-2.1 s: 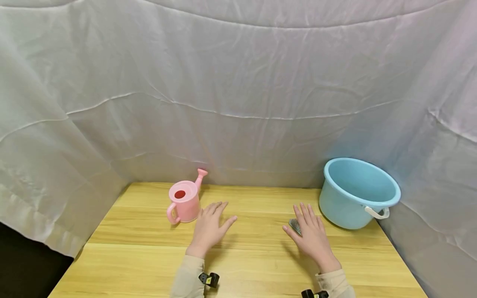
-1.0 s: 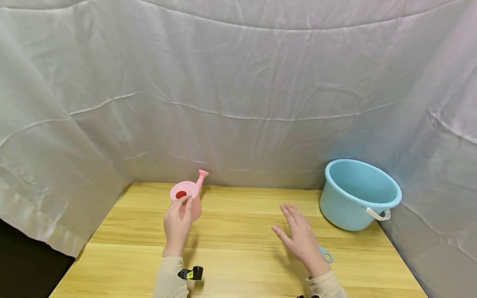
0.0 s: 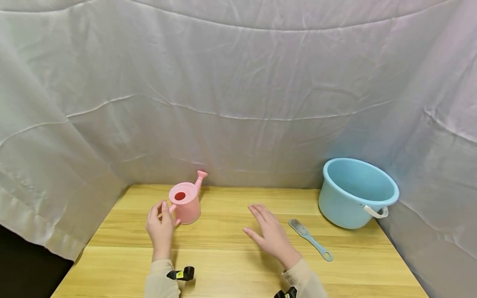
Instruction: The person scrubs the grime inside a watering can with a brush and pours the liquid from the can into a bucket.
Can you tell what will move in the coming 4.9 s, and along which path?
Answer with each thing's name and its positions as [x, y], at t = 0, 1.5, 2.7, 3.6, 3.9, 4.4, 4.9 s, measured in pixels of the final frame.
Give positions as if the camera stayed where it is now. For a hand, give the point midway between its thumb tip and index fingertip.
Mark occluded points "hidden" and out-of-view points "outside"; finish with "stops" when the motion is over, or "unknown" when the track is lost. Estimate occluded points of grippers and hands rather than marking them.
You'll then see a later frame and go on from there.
pink watering can: [186, 202] [187, 203] [188, 207] [197, 213] [202, 215] [213, 218] [227, 221]
left hand: [166, 202] [175, 207] [174, 211] [182, 215] [187, 215] [198, 216] [213, 217]
right hand: [248, 216] [224, 206] [223, 205] [225, 204] [230, 206] [243, 209] [257, 217]

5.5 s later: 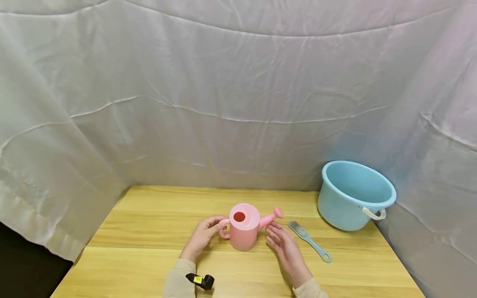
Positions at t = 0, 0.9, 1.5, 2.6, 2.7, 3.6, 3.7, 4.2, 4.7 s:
pink watering can: [244, 225] [256, 228] stops
left hand: [229, 221] [240, 224] stops
right hand: [274, 224] [291, 227] [320, 224] [321, 248] [321, 249] [321, 251] [320, 251] [321, 248] [323, 243]

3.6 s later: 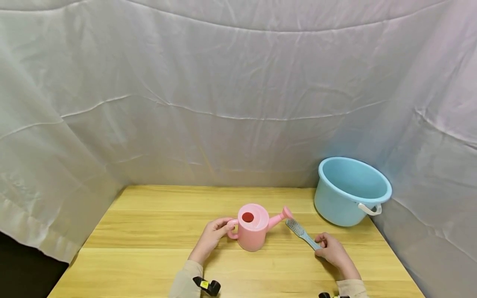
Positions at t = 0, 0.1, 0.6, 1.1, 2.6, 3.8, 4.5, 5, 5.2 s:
light blue scrub brush: [306, 237] [306, 237] [307, 236] [308, 232] [323, 211] [277, 215] [263, 219] [260, 215] [258, 214]
right hand: [317, 248] [317, 248] [318, 244] [319, 239] [337, 215] [294, 219] [280, 221] [271, 215] [269, 213]

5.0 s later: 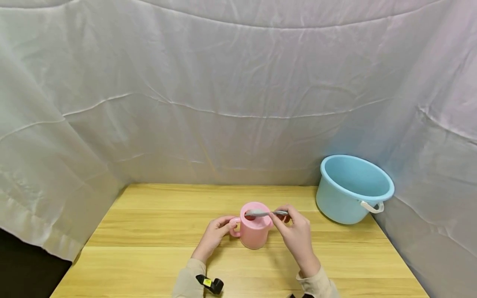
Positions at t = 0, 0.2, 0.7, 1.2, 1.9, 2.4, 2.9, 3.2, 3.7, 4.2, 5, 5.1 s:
light blue scrub brush: [266, 214] [264, 213] [258, 208] [255, 205] [251, 205] [251, 211] [252, 210] stops
right hand: [274, 214] [272, 211] [264, 202] [261, 194] [254, 192] [253, 200] [255, 207] [255, 206] [257, 202] [259, 196] [257, 205] [257, 205]

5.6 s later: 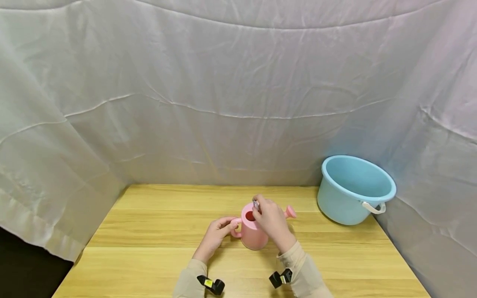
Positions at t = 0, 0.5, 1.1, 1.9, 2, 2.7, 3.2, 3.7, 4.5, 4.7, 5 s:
right hand: [256, 204] [257, 197] [255, 200] [256, 208] [257, 209] [259, 208] [257, 209] [253, 215] [253, 214] [254, 209] [256, 206]

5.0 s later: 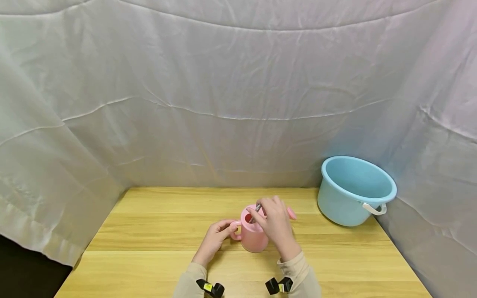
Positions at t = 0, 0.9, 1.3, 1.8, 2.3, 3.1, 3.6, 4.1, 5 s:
light blue scrub brush: [256, 210] [254, 216] [257, 216] [256, 217] [256, 217] [254, 218] stops
right hand: [255, 209] [252, 218] [254, 217] [257, 215] [254, 219] [253, 221] [253, 217] [254, 215] [252, 221]

